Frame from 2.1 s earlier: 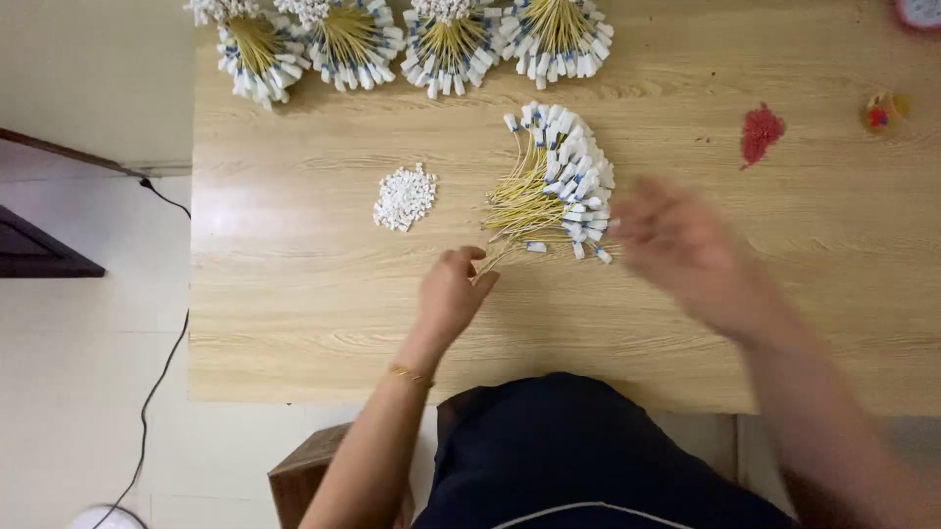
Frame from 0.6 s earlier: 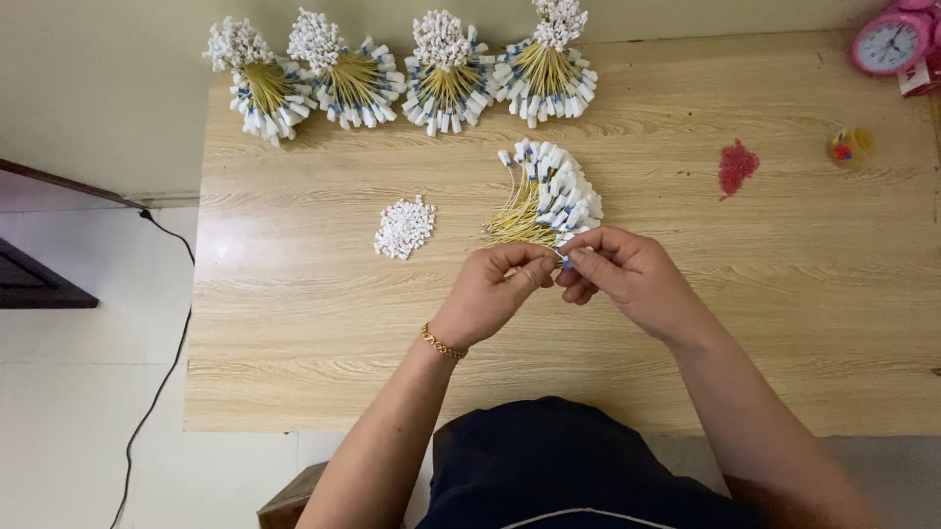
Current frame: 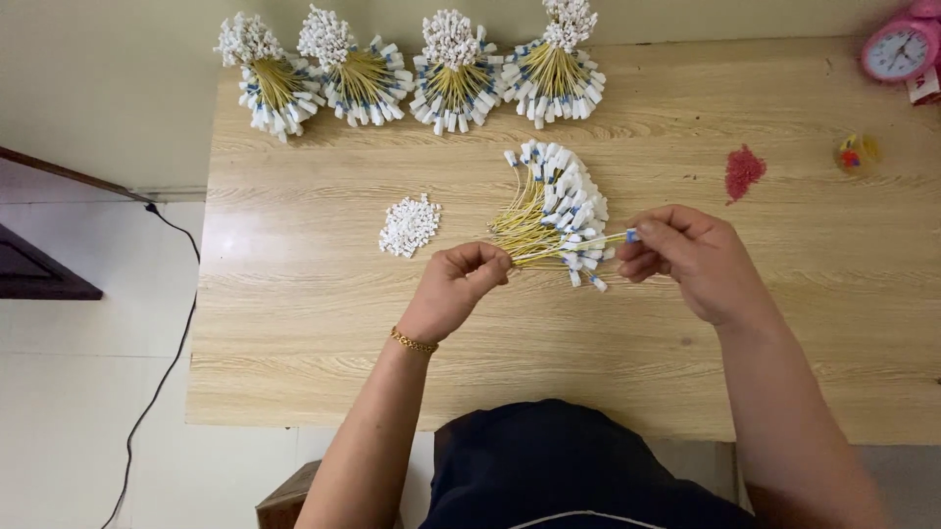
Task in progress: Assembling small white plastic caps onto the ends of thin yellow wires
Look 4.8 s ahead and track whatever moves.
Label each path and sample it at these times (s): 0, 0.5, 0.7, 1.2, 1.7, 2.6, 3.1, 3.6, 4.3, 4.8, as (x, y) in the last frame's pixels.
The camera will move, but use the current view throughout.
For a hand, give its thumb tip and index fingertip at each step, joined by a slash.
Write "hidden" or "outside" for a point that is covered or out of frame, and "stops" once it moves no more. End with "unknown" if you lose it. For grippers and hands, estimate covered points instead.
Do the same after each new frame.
yellow wire with white and blue connector: (573, 245) (563, 259) (544, 266) (554, 248) (571, 249) (556, 238) (553, 252) stops
small white plastic cap: hidden hidden hidden hidden hidden (515, 235) (523, 251) (528, 255) stops
left hand: (509, 266)/(514, 264) (529, 271)/(532, 268) (530, 278)/(533, 273) (487, 248)/(485, 233) (438, 205)/(433, 203) (509, 240)/(506, 220) (516, 253)/(523, 235) (519, 259)/(528, 242) stops
right hand: (637, 228)/(627, 228) (556, 256)/(551, 244) (542, 271)/(537, 272) (557, 254)/(556, 249) (573, 255)/(571, 251) (551, 246)/(549, 233) (547, 257)/(545, 251) (553, 258)/(548, 257) (554, 252)/(549, 258) (556, 250)/(554, 257)

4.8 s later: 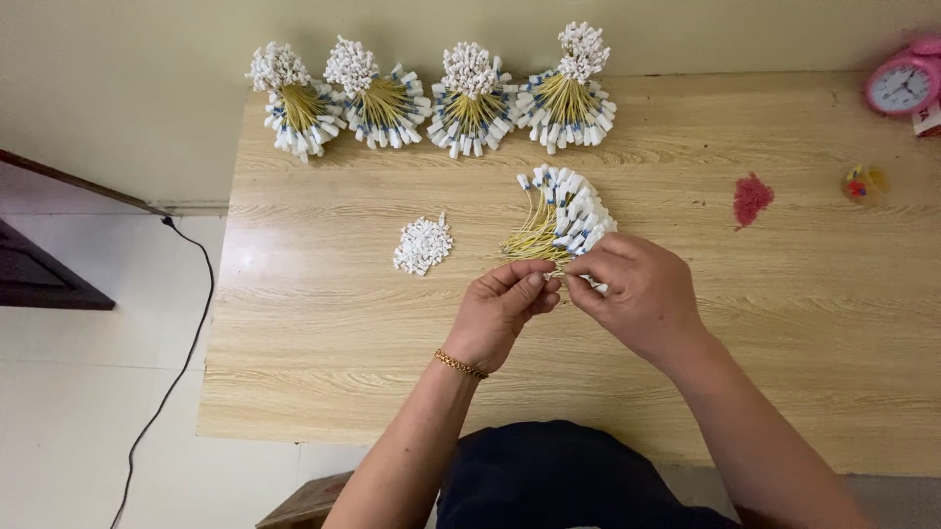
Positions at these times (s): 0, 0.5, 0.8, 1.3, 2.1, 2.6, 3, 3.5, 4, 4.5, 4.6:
yellow wire with white and blue connector: (573, 276) (573, 276) (574, 277) (574, 280) (573, 278) (572, 279) (575, 275) (577, 275) (571, 282) (550, 296) (541, 304)
small white plastic cap: (548, 275) (548, 275) (548, 276) (552, 278) (547, 278) (544, 274) (548, 273) (547, 275) (548, 282) (525, 300) (514, 303)
left hand: (541, 276)/(550, 266) (541, 277)/(550, 265) (540, 279)/(549, 266) (545, 278)/(551, 268) (543, 280)/(547, 271) (536, 271)/(542, 262) (540, 275)/(546, 264) (541, 277)/(548, 266) (541, 282)/(548, 271) (519, 302)/(524, 292) (508, 305)/(514, 296)
right hand: (573, 271)/(572, 277) (569, 277)/(569, 280) (569, 276)/(570, 281) (566, 279)/(566, 284) (561, 282)/(560, 283) (564, 280)/(559, 272) (569, 275)/(572, 273) (567, 276)/(569, 278) (561, 278)/(562, 286) (529, 302)/(533, 303) (527, 309)/(530, 306)

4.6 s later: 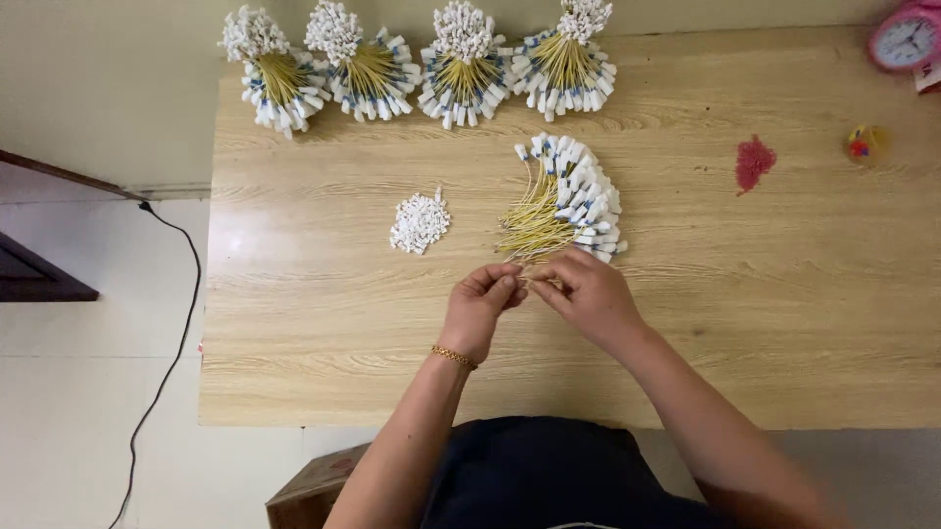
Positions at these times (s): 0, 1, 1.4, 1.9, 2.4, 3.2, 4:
yellow wire with white and blue connector: (550, 278) (545, 303) stops
yellow wire with white and blue connector: hidden (551, 212) (555, 204) (489, 229) (503, 228) (551, 232) (534, 261)
loose pile of yellow wires with connectors: (566, 200) (566, 200) (566, 200) (566, 190) (563, 170) (551, 168) (551, 168)
small white plastic cap: (520, 278) (503, 300) stops
left hand: (514, 280)/(519, 270) (500, 255)/(504, 244) (554, 212)/(558, 194) (489, 233)/(492, 229) (502, 239)/(507, 230) (502, 246)/(505, 243) (512, 264)/(512, 266)
right hand: (537, 283)/(540, 280) (563, 217)/(564, 205) (575, 207)/(573, 196) (545, 260)/(535, 232) (543, 230)/(530, 202) (614, 214)/(607, 196) (519, 266)/(517, 261)

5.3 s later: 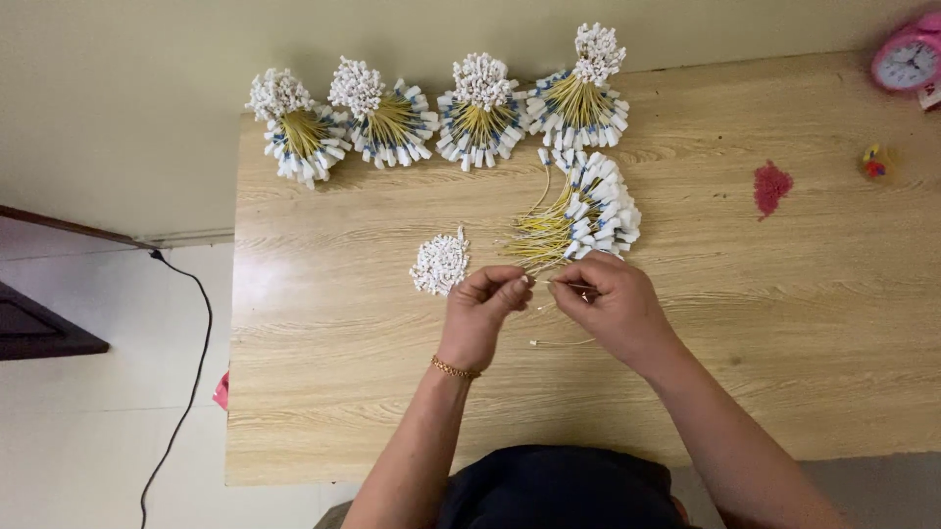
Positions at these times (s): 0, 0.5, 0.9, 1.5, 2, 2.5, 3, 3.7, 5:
small white plastic cap: (525, 279) (538, 289) (547, 289) (549, 290) (552, 291) (554, 293) (555, 293) (551, 291) (547, 289)
left hand: (522, 281)/(521, 270) (530, 290)/(537, 278) (540, 292)/(547, 280) (543, 291)/(550, 279) unknown
right hand: (554, 289)/(556, 283) (558, 295)/(559, 294) (570, 292)/(568, 297) (575, 290)/(572, 301) (574, 292)/(573, 299) (570, 293)/(571, 298) (572, 294)/(573, 300) (571, 300)/(561, 292) (571, 295)/(572, 295)

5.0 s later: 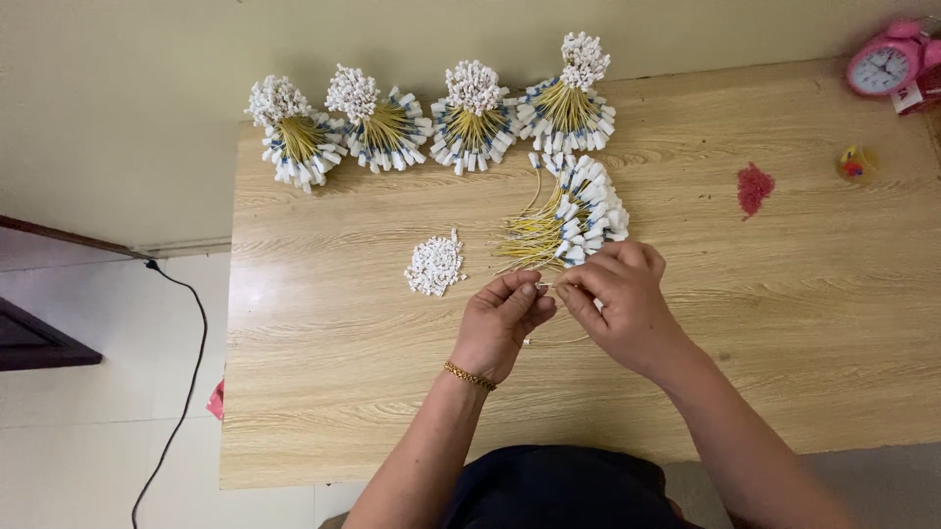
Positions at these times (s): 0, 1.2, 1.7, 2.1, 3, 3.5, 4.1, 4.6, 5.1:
yellow wire with white and blue connector: (568, 287) (573, 288) (574, 292) (555, 308) (557, 331) stops
yellow wire with white and blue connector: hidden hidden hidden hidden (564, 273) (564, 284) (577, 284) (581, 282) (573, 287)
small white plastic cap: (538, 285) (546, 291) (546, 300) hidden hidden (514, 331) stops
left hand: (530, 289)/(536, 279) (539, 292)/(542, 283) (540, 299)/(543, 289) (525, 330)/(529, 322) (549, 280)/(548, 273) (533, 297)/(536, 295) (520, 308)/(512, 294) (469, 277)/(464, 274) (536, 291)/(531, 280)
right hand: (560, 287)/(562, 288) (562, 285)/(571, 295) (558, 292)/(565, 301) (562, 313)/(562, 307) (572, 274)/(566, 269) (593, 274)/(584, 258) (570, 289)/(568, 290) (569, 286)/(570, 283) (558, 288)/(560, 286)

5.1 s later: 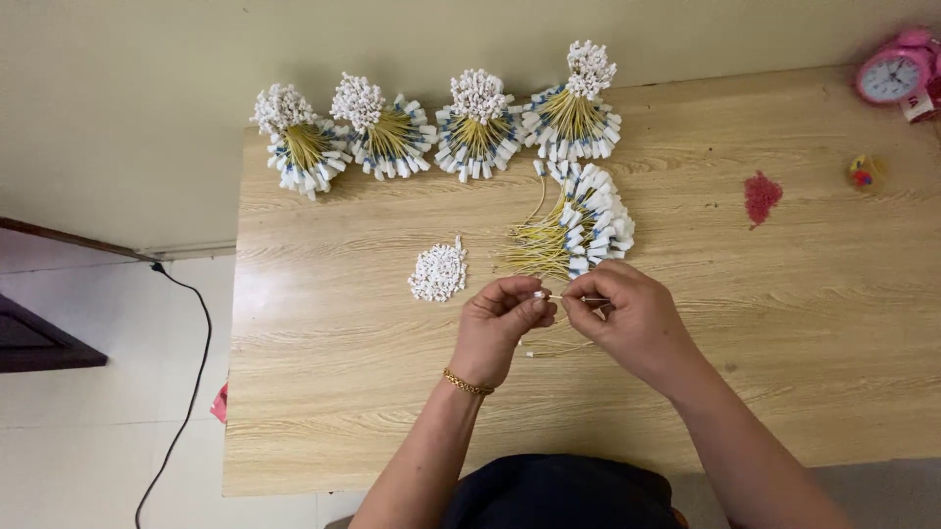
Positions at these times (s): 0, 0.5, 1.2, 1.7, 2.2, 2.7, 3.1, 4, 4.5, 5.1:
yellow wire with white and blue connector: (579, 300) (582, 305) (585, 307) (580, 311) (577, 309) (587, 303) (589, 304) (582, 323) (567, 352) (571, 348)
small white plastic cap: (540, 294) (551, 303) (556, 304) (555, 309) (550, 299) (553, 303) (555, 303) (551, 319) (539, 329) (524, 340)
left hand: (542, 302)/(537, 290) (547, 308)/(547, 298) (549, 309)/(551, 298) (549, 310)/(551, 300) (539, 301)/(542, 289) (547, 306)/(548, 295) (547, 306)/(551, 297) (544, 322)/(548, 314) (522, 347)/(526, 341) (519, 293)/(519, 273)
right hand: (565, 300)/(567, 298) (572, 305)/(576, 307) (578, 300)/(579, 310) (567, 302)/(573, 309) (568, 311)/(565, 311) (574, 298)/(579, 305) (576, 302)/(582, 309) (562, 316)/(569, 322) (583, 290)/(579, 283) (582, 270)/(583, 257)

